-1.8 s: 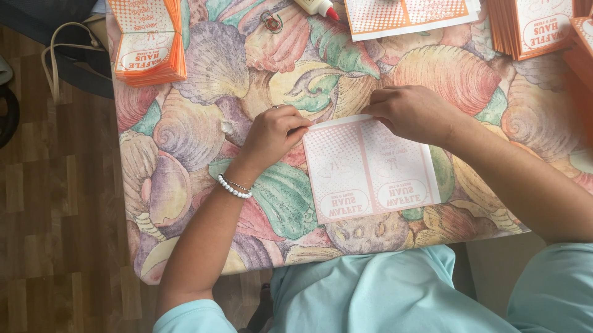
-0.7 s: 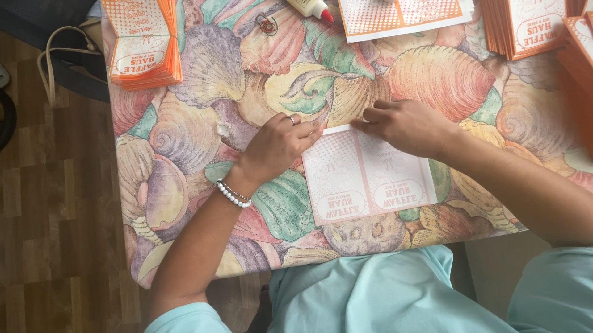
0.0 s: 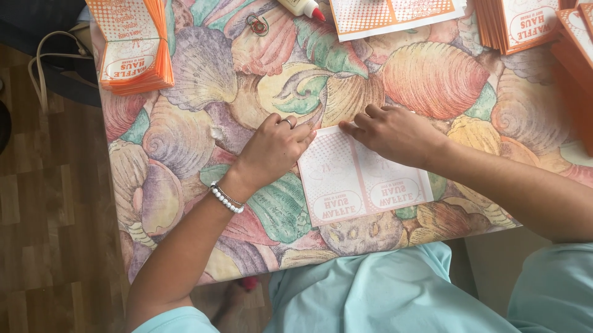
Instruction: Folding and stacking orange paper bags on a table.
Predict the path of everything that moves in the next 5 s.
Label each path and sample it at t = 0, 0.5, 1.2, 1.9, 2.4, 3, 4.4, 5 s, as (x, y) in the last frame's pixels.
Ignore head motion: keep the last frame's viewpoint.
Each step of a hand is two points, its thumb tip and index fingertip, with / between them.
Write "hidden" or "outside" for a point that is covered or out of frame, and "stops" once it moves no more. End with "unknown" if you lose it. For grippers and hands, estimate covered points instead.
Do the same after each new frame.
left hand: (311, 138)/(309, 140) (308, 138)/(314, 136) (315, 157)/(320, 130) (317, 156)/(326, 129) (320, 151)/(340, 128) (328, 146)/(351, 119) (336, 150)/(351, 122) (311, 155)/(321, 130)
right hand: (371, 133)/(351, 127) (368, 132)/(335, 128) (368, 133)/(346, 126) (369, 131)/(361, 125) (372, 126)/(362, 125) (384, 123)/(373, 123) (395, 125)/(390, 121) (349, 139)/(345, 140)

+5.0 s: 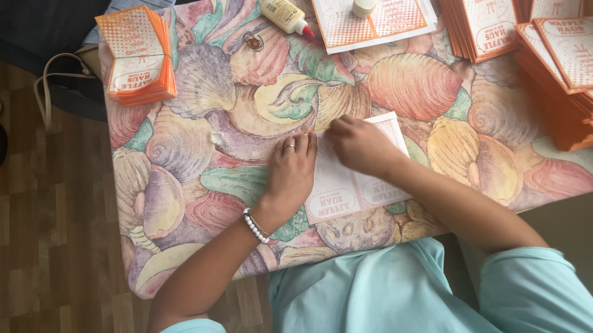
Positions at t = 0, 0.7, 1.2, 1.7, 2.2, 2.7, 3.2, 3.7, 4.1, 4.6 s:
orange and white Waffle Haus paper bag sheet: (353, 167) (351, 170) (352, 171) (353, 170) (357, 169) (388, 121) (374, 106) (363, 116) (363, 155) (338, 170)
left hand: (303, 157)/(311, 134) (301, 156)/(312, 136) (334, 141)/(327, 127) (360, 148)/(349, 120) (356, 144)/(349, 115) (373, 111)/(360, 110) (336, 116)/(328, 130) (340, 122)/(338, 132) (316, 150)/(315, 134) (302, 153)/(296, 135)
right hand: (337, 144)/(335, 145) (325, 146)/(326, 147) (386, 123)/(385, 126) (426, 96)/(412, 89) (424, 98)/(412, 90) (534, 90)/(449, 52) (396, 109)/(404, 84) (323, 111)/(332, 63) (316, 90)/(320, 93) (300, 119)/(297, 114)

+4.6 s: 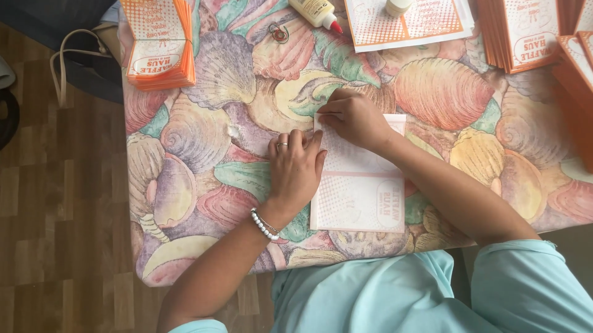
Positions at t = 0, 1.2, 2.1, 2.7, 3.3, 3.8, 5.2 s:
left hand: (323, 153)/(319, 134) (324, 152)/(314, 120) (326, 150)/(314, 119) (326, 150)/(315, 120) (327, 140)/(313, 118) (337, 145)/(338, 118) (339, 148)/(350, 118)
right hand: (323, 116)/(320, 111) (338, 131)/(338, 130) (345, 131)/(341, 128) (347, 132)/(345, 129) (342, 131)/(332, 123) (387, 128)/(383, 131) (392, 132)/(388, 134)

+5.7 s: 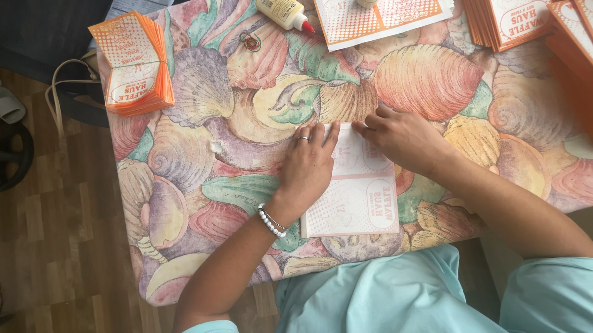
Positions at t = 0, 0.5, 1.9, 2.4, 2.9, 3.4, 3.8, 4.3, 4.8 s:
orange and white Waffle Haus paper bag sheet: (349, 179) (350, 178) (348, 177) (358, 141) (364, 104) (359, 138) (348, 142) (362, 128) (368, 129)
left hand: (326, 153)/(337, 123) (328, 153)/(341, 125) (324, 139)/(325, 122) (318, 116)/(312, 104) (316, 127)/(314, 117) (303, 124)/(302, 116) (300, 118)/(292, 107) (356, 128)/(324, 68) (343, 116)/(340, 107)
right hand: (376, 132)/(362, 127) (376, 132)/(358, 126) (382, 134)/(386, 136) (375, 145)/(376, 66) (382, 95)/(391, 85) (387, 115)/(384, 107) (415, 136)/(382, 102) (366, 104)/(375, 48) (376, 116)/(388, 88)

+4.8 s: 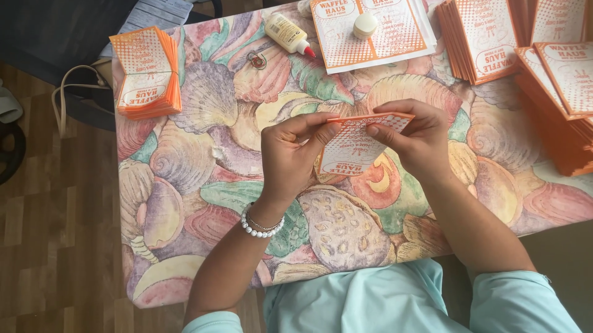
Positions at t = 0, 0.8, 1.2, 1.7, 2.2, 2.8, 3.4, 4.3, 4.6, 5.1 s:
orange and white Waffle Haus paper bag sheet: (359, 141) (320, 148) (330, 134) (351, 159) (317, 114) (346, 157) stops
left hand: (338, 125)/(336, 118) (314, 116)/(312, 115) (314, 114)/(310, 109) (325, 121)/(321, 118) (296, 110)/(293, 111) (323, 181)/(327, 157) (324, 183)/(327, 154) (324, 183)/(326, 153) (324, 182)/(328, 154) (324, 184)/(332, 156)
right hand: (367, 131)/(379, 107) (350, 157)/(353, 145) (374, 127)/(379, 119) (377, 105)/(377, 105) (313, 135)/(317, 133) (341, 188)/(340, 181) (348, 185)/(345, 183) (331, 150)/(320, 142) (380, 132)/(371, 126) (361, 187)/(359, 186)

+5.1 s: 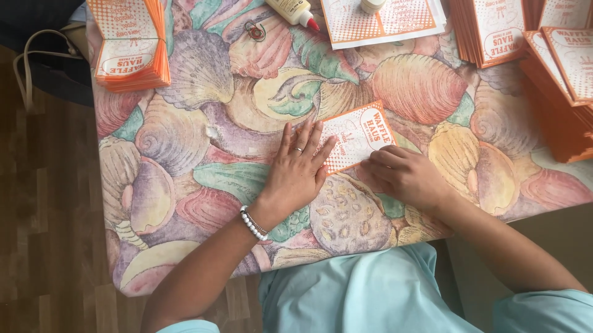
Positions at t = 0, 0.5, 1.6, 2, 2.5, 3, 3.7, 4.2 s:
orange and white Waffle Haus paper bag sheet: (347, 140) (345, 139) (347, 138) (349, 139) (346, 136) (340, 120) (452, 76) (364, 149)
orange and white Waffle Haus paper bag sheet: hidden hidden hidden hidden hidden hidden (350, 137) (355, 118)
left hand: (326, 167)/(335, 139) (326, 165)/(324, 134) (325, 166)/(320, 135) (326, 186)/(322, 140) (320, 152)/(309, 119) (287, 116)/(290, 116) (304, 151)/(313, 142) (338, 138)/(345, 105)
right hand: (365, 171)/(363, 170) (332, 131)/(319, 117) (348, 133)/(329, 119) (395, 169)/(369, 117) (384, 104)/(381, 96) (359, 109)/(364, 90) (474, 67)/(477, 49) (391, 111)/(370, 105)

